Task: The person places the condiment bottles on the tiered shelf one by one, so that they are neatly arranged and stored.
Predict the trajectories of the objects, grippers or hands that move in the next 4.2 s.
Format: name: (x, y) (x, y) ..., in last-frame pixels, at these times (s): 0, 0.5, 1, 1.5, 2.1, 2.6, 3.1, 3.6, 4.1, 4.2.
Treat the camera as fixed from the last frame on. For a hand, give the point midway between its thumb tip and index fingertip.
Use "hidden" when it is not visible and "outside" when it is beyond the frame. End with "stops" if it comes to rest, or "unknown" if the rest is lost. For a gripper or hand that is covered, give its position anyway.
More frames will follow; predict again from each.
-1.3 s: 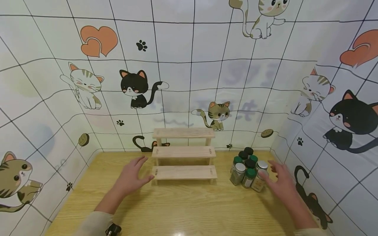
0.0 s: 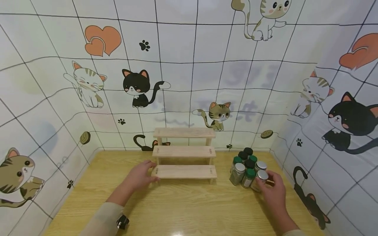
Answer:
silver-lidded jar of tan spice: (259, 181) (265, 174) (245, 150) (205, 130) (177, 121) (167, 121) stops
right hand: (264, 175) (270, 167) (248, 142) (207, 123) (178, 114) (168, 114) (167, 115) (170, 118) (184, 135) (188, 139)

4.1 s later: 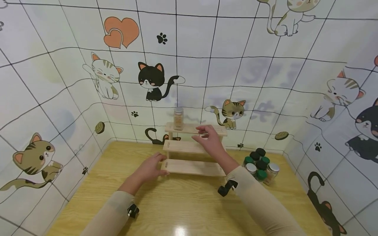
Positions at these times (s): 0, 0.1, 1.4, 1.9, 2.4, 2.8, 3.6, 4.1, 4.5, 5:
green-capped spice bottle: (260, 176) (260, 176) (260, 176) (260, 176) (260, 178) (266, 176) (262, 158) (244, 145) (226, 131) (206, 121)
right hand: (196, 132) (200, 136) (264, 169) (265, 174) (263, 175) (268, 173) (263, 155) (246, 140) (228, 127) (207, 117)

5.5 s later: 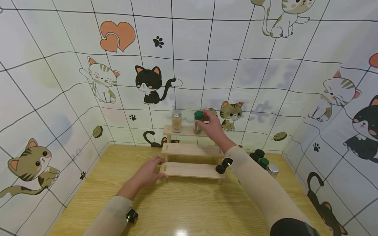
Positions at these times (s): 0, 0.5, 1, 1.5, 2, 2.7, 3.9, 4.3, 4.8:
silver-lidded jar of green herbs: (246, 176) (246, 176) (246, 176) (246, 176) (246, 176) (246, 176) (244, 176) (243, 176) (242, 170)
right hand: (199, 116) (199, 118) (201, 120) (214, 132) (236, 150) (253, 165) (246, 173) (244, 173) (243, 167)

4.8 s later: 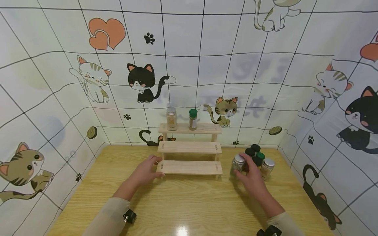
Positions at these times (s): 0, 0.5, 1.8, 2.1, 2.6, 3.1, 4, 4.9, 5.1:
silver-lidded jar of green herbs: (237, 166) (236, 152) (215, 120) (212, 121) stops
right hand: (239, 163) (238, 148) (217, 116) (214, 115) (212, 115) (212, 114) (234, 128) (251, 149) (254, 154)

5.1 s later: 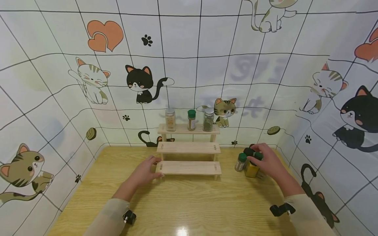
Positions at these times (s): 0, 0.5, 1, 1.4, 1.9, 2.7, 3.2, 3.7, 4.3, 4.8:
black-lidded jar of yellow spice: (252, 169) (252, 168) (252, 167) (252, 168) (253, 162) (235, 147) (208, 141) (185, 137) (171, 139) (168, 140)
right hand: (252, 153) (253, 161) (253, 163) (254, 162) (253, 154) (234, 141) (206, 135) (183, 131) (169, 132) (165, 134)

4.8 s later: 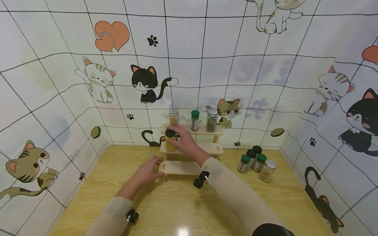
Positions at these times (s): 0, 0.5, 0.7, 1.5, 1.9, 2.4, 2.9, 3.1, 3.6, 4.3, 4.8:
green-capped spice bottle: (243, 164) (243, 164) (243, 164) (243, 164) (243, 164) (243, 162) (243, 163) (243, 164) (241, 166) (237, 153) (223, 144)
right hand: (169, 134) (173, 133) (178, 134) (225, 146) (246, 155) (245, 158) (245, 159) (244, 160) (243, 160) (239, 148) (224, 139)

